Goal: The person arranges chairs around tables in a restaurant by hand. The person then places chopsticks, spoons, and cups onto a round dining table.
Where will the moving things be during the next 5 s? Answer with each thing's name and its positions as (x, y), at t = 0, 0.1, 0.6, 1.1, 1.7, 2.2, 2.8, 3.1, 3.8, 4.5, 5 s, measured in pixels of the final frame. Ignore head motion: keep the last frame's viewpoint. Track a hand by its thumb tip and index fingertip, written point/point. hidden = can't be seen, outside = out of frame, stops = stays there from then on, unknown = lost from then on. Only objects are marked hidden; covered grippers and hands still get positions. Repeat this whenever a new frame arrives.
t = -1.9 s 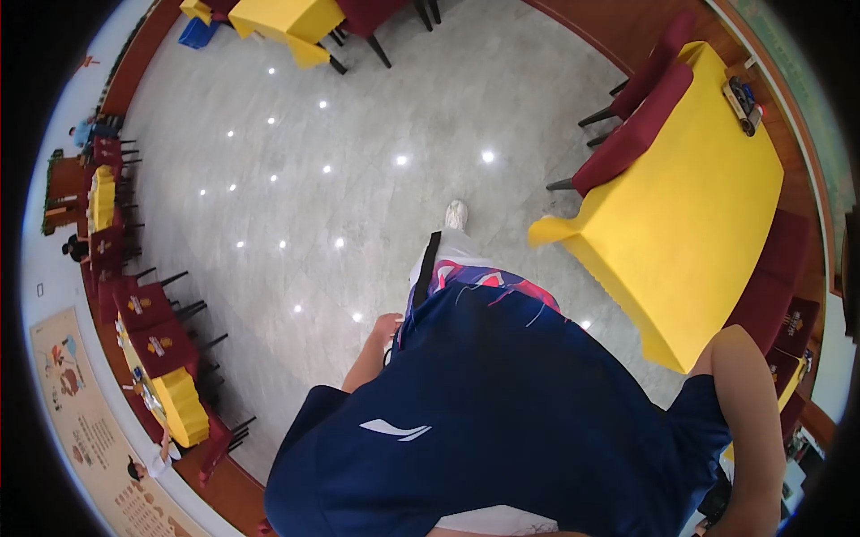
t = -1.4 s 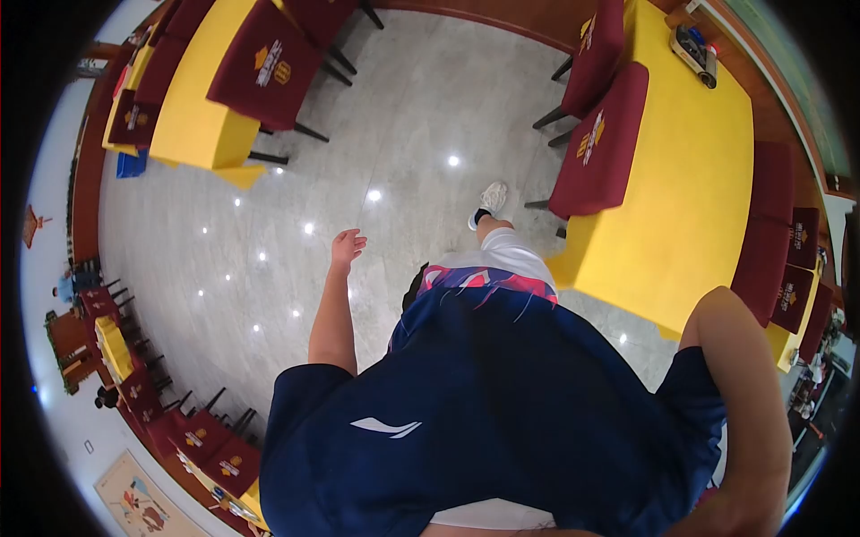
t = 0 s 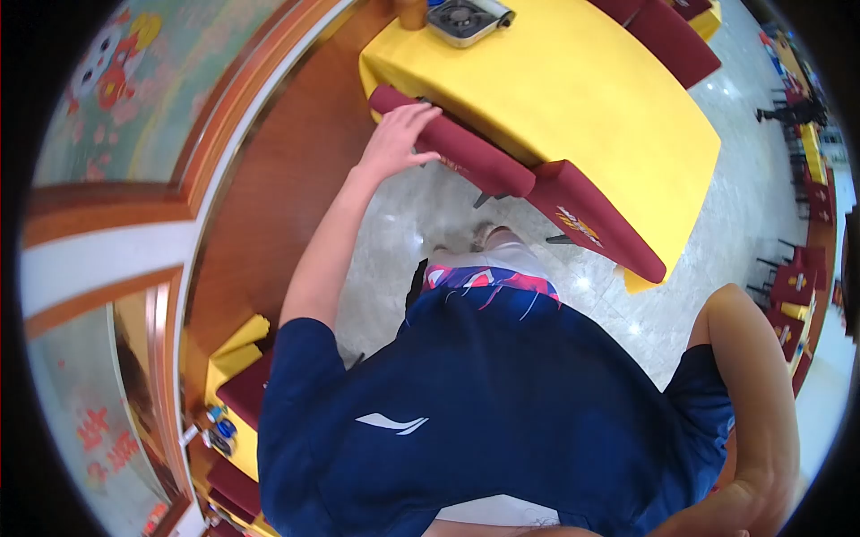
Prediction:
maroon covered dining chair: (457, 145) (457, 144) (450, 145) (451, 148) (454, 151) (453, 159) (439, 173) (440, 184) (440, 205) (415, 254) (388, 239)
left hand: (433, 148)/(427, 104) (447, 152)/(470, 114) (439, 149)/(468, 126) (432, 150)/(460, 128) (432, 157)/(455, 133) (433, 156)/(449, 141) (417, 175)/(431, 159) (416, 180)/(432, 163) (409, 190)/(428, 175) (358, 243)/(378, 232) unknown
right hand: outside outside outside/(748, 512) (186, 524)/outside (138, 505)/outside outside outside outside/(363, 531) outside (476, 473)/(464, 463) unknown

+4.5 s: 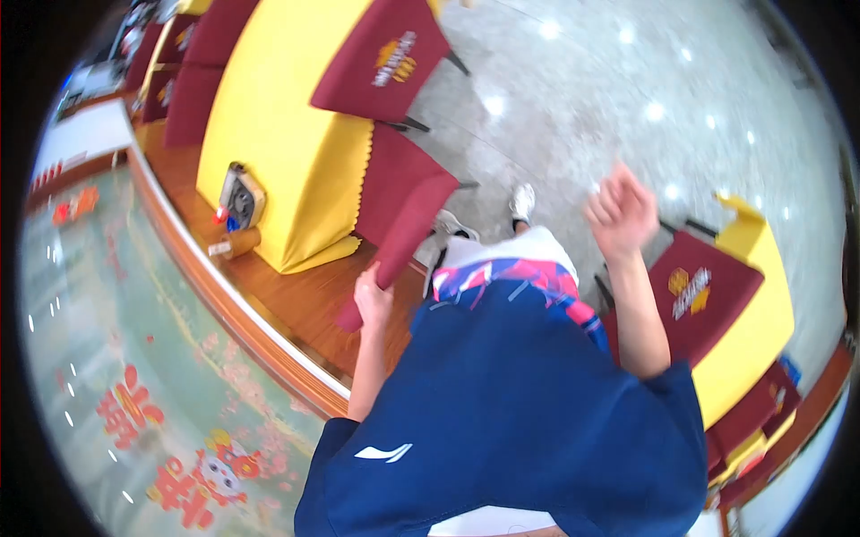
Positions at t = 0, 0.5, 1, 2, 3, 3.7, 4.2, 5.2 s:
maroon covered dining chair: (403, 228) (397, 240) (390, 251) (425, 257) (419, 263) (404, 233) stops
maroon covered dining chair: (386, 60) (386, 60) (386, 60) (386, 60) (386, 60) (380, 54) (390, 51) (417, 59)

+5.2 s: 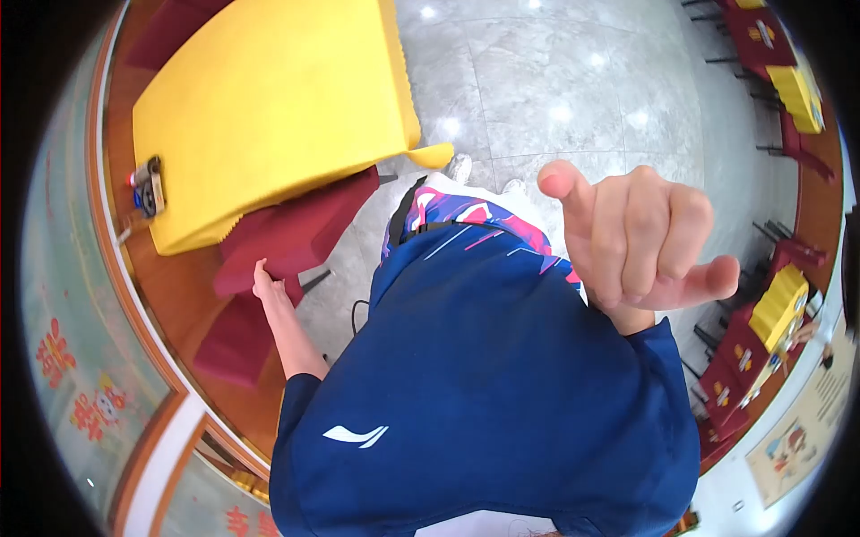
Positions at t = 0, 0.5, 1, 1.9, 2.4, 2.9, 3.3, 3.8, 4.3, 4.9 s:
maroon covered dining chair: (296, 235) (329, 272) (329, 279) (304, 261) stops
left hand: (267, 258)/(263, 264) (302, 317)/(297, 319) (323, 319)/(321, 353) (366, 58)/(339, 68) outside outside outside outside outside outside
right hand: (746, 270)/(676, 282) (732, 103)/(675, 157) (540, 79)/(544, 97) (600, 37)/(599, 43) (574, 6)/(577, 13) outside outside outside stops

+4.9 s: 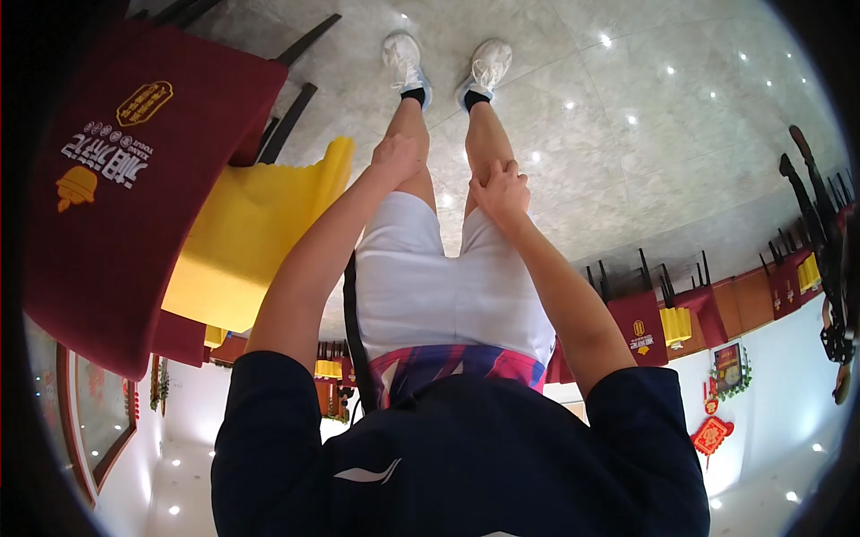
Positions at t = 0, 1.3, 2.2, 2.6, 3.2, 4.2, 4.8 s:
maroon covered dining chair: (134, 181) (84, 174) (64, 242) (58, 271) (56, 256) hidden hidden
left hand: (415, 164)/(408, 156) (56, 350)/(64, 333) unknown

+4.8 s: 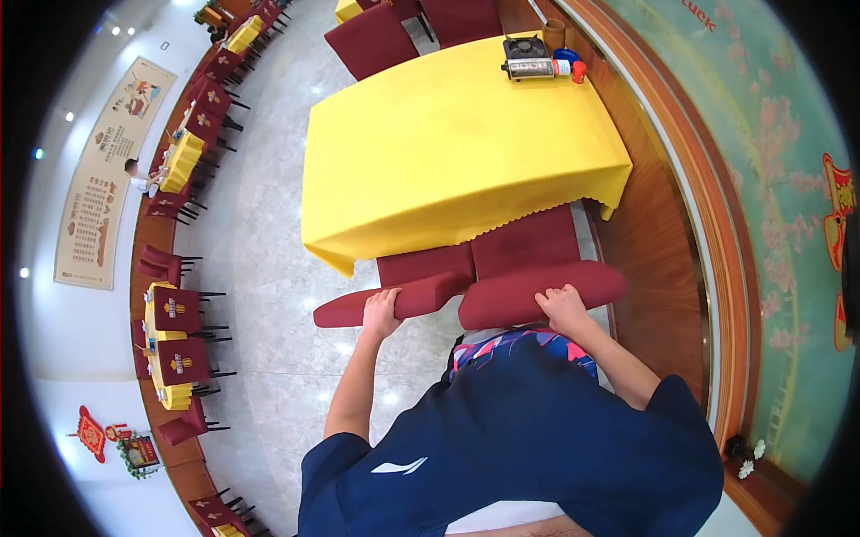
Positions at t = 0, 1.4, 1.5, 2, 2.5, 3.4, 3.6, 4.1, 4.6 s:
maroon covered dining chair: (392, 297) (402, 289) (404, 288) (415, 303) (417, 331) (433, 320) (414, 302) (414, 302) hidden
maroon covered dining chair: (540, 286) (519, 337) (518, 342) (517, 340) (551, 327) (471, 356) (412, 362) hidden hidden
left hand: (402, 313)/(400, 290) (384, 322)/(380, 296) (381, 319)/(380, 297) (383, 341)/(386, 327) (406, 369)/(410, 354) (399, 392)/(391, 364) (342, 397)/(329, 379) (300, 421)/(301, 418) (296, 427)/(301, 426)
right hand: (551, 312)/(546, 302) (549, 365)/(534, 348) (551, 372)/(538, 353) (539, 365)/(529, 338) (567, 340)/(554, 314) (446, 378)/(450, 343) (375, 374)/(382, 357) (326, 352)/(332, 357) (311, 320)/(314, 317)

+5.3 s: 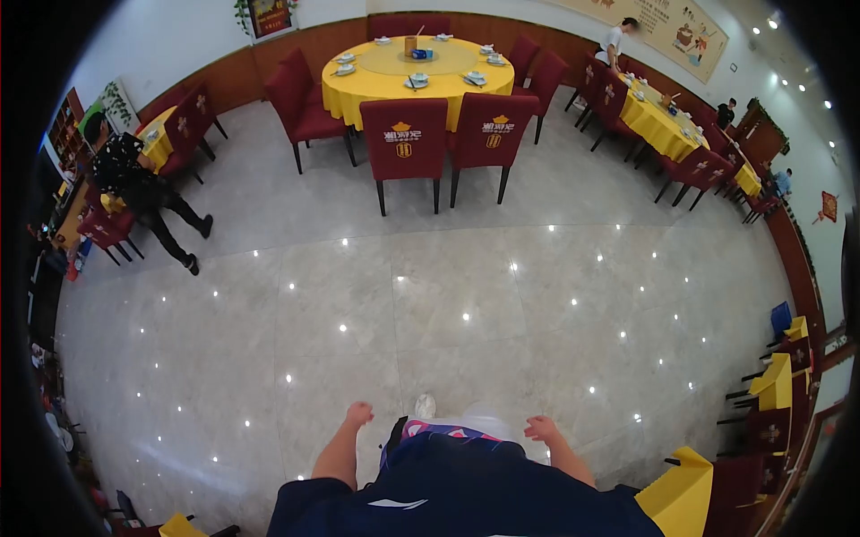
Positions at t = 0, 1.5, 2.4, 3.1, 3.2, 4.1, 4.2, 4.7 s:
left hand: (370, 405)/(372, 410) (435, 186)/(432, 189) (469, 81)/(472, 86) (465, 84)/(468, 88) (465, 82)/(468, 86) (457, 81)/(457, 84) (443, 87)/(443, 89) (390, 92)/(390, 95)
right hand: (527, 419)/(526, 421) (539, 169)/(548, 165) (531, 97)/(532, 100) (531, 88)/(530, 89) (529, 87)/(528, 88) (522, 89)/(524, 92) (509, 100)/(511, 104) (444, 87)/(444, 93)

